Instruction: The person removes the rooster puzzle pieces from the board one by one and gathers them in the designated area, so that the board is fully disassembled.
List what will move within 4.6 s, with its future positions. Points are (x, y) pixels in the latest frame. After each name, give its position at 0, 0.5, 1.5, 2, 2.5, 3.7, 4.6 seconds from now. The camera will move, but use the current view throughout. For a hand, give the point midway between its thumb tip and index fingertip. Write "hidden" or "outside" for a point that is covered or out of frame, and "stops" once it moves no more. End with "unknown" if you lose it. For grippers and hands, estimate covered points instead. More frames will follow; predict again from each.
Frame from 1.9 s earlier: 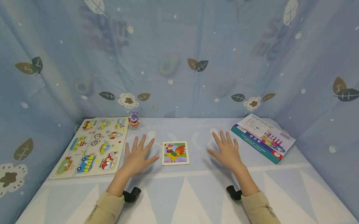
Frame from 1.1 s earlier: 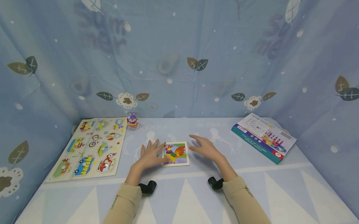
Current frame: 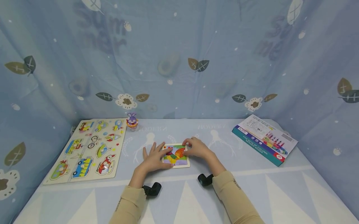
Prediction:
green and orange puzzle piece: (182, 149) (182, 148) (189, 143) (199, 141) (207, 140) (228, 141) (233, 143)
right hand: (181, 151) (180, 151) (187, 143) (199, 140) (207, 139) (228, 141) (234, 143)

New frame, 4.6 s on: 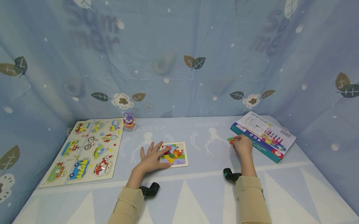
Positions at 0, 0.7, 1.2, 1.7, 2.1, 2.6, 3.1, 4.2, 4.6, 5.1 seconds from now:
right hand: (233, 141) (233, 141) (225, 135) (212, 135) (204, 135) (194, 137) (186, 139) (175, 149) (175, 149) (174, 145)

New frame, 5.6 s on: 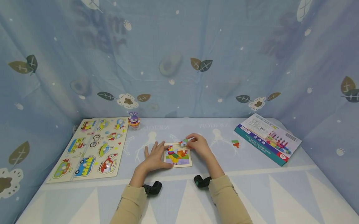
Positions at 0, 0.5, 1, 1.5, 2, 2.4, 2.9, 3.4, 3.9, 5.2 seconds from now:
light blue puzzle piece: (183, 144) (195, 142) (205, 142) (213, 141) (218, 141) (223, 141) (225, 142) (226, 143) (226, 144) hidden
right hand: (185, 141) (197, 140) (207, 139) (215, 137) (221, 137) (225, 138) (228, 140) (230, 141) (230, 141) (215, 136)

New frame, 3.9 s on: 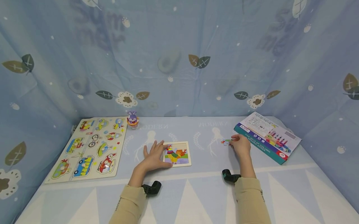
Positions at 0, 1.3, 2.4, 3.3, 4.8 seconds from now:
right hand: (230, 140) (215, 135) (195, 136) (181, 139) (170, 151)

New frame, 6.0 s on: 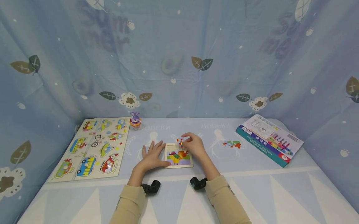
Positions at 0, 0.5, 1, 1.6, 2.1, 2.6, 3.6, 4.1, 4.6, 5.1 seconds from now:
rooster head puzzle piece: (180, 142) (186, 141) (195, 140) (203, 140) (209, 140) (216, 144) (219, 145) stops
right hand: (181, 141) (187, 139) (195, 139) (205, 138) (211, 138) (217, 140) (222, 140) (212, 137) (203, 139) (193, 143)

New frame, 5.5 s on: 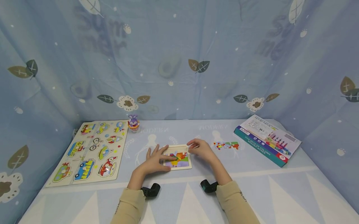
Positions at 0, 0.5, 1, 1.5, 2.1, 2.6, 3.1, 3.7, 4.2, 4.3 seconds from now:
orange tail puzzle piece: (183, 156) (183, 156) (182, 155) (182, 155) (182, 155) (185, 149) (194, 145) (211, 146) (221, 148) (224, 149)
left hand: (172, 164) (172, 165) (172, 164) (171, 165) (179, 173) (180, 174) (180, 173) (167, 165) unknown
right hand: (186, 149) (184, 157) (184, 155) (184, 155) (184, 155) (186, 150) (195, 145) (212, 144) (224, 147) (227, 148)

